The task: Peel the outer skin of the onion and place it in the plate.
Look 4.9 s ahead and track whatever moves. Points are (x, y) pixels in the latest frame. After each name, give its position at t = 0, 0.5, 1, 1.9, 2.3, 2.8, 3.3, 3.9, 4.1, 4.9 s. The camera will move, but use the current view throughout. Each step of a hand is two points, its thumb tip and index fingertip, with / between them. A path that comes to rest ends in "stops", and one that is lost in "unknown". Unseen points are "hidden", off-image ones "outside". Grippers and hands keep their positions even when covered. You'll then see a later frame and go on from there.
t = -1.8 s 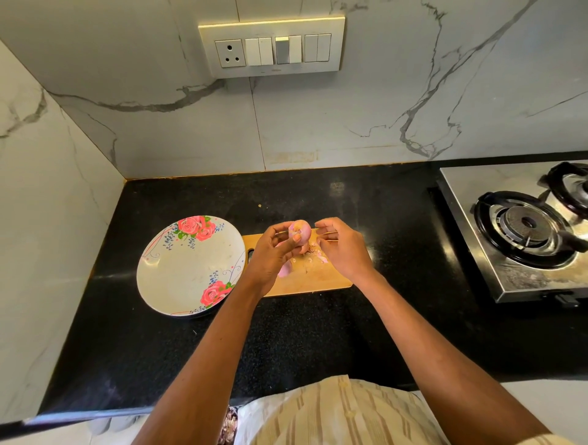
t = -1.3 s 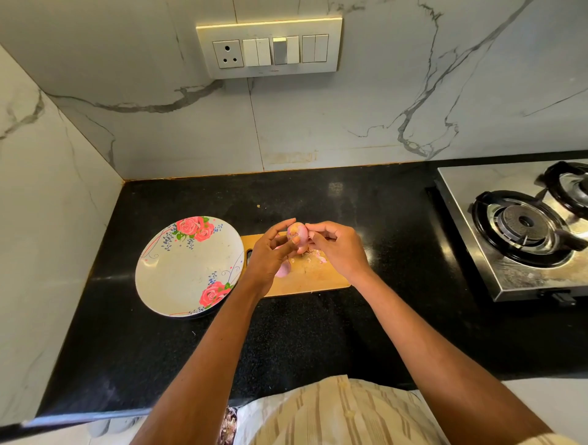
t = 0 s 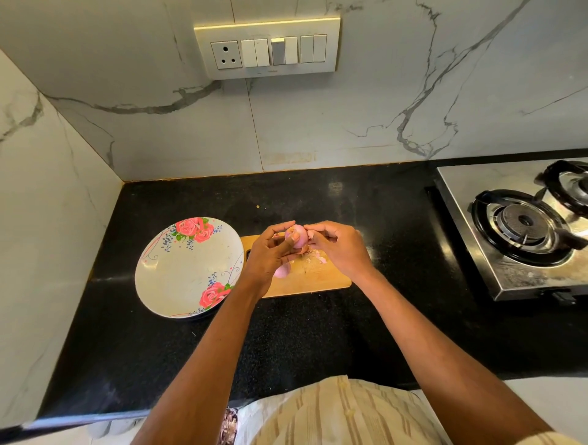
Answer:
left hand: (298, 236)/(294, 224) (294, 232)/(286, 228) (294, 229)/(289, 224) (292, 228)/(296, 228) (293, 227)/(295, 228) (292, 225)/(294, 227) (291, 228)/(294, 227) stops

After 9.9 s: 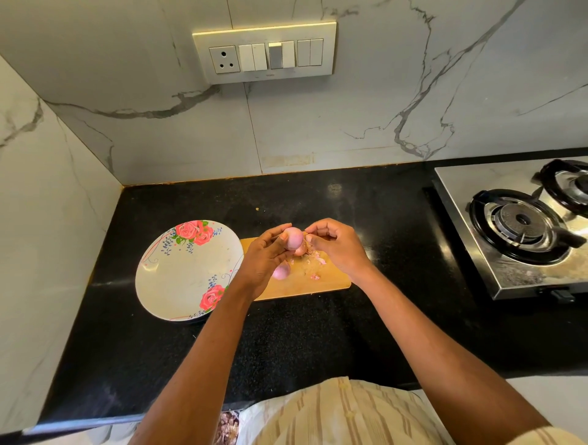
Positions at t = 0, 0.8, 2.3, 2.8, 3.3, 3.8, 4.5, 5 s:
small pink onion: (293, 238) (293, 237) (294, 238) (295, 244) (293, 243) (299, 230) (298, 229) (285, 224)
left hand: (289, 235)/(292, 226) (293, 233)/(289, 225) (291, 234)/(289, 226) (290, 236)/(298, 228) (286, 234)/(298, 228) (294, 221)/(302, 223) (293, 224)/(299, 222) (278, 214)/(280, 218)
right hand: (309, 238)/(308, 233) (303, 237)/(300, 231) (304, 240)/(304, 228) (296, 253)/(299, 236) (295, 257)/(296, 238) (302, 238)/(309, 231) (300, 238)/(307, 229) (306, 244)/(309, 236)

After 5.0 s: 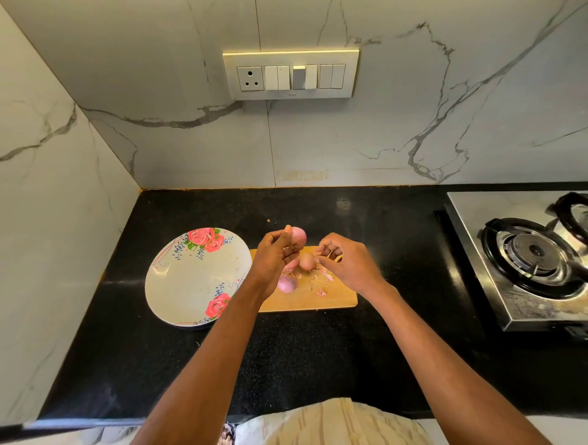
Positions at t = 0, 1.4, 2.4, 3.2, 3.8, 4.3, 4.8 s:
small pink onion: (296, 238) (296, 248) (310, 239) (310, 242) (311, 242) (309, 244) (304, 237)
left hand: (289, 228)/(291, 232) (285, 235)/(295, 239) (309, 245)/(301, 228) (315, 248)/(304, 229) (314, 249)/(305, 229) (314, 249)/(307, 230) (303, 241)/(299, 226)
right hand: (315, 259)/(319, 252) (315, 267)/(315, 251) (317, 243)/(318, 229) (321, 244)/(320, 228) (317, 244)/(316, 232) (323, 244)/(320, 239) (329, 243)/(326, 244)

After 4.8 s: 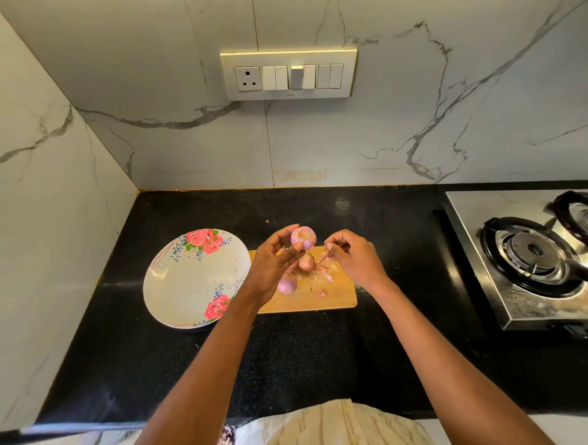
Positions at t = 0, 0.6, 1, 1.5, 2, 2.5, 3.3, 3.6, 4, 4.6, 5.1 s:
left hand: (302, 242)/(298, 227) (300, 240)/(300, 236) (298, 239)/(300, 240) (292, 235)/(305, 241) (295, 229)/(309, 242) (286, 236)/(297, 239) (299, 235)/(304, 229) (300, 236)/(307, 230) stops
right hand: (328, 244)/(326, 244) (311, 253)/(315, 240) (315, 249)/(312, 235) (311, 247)/(308, 231) (309, 248)/(313, 241) (317, 247)/(316, 237) (310, 243)/(309, 224) (313, 244)/(311, 232) (319, 243)/(313, 236) (322, 234)/(319, 234) (309, 248)/(308, 237)

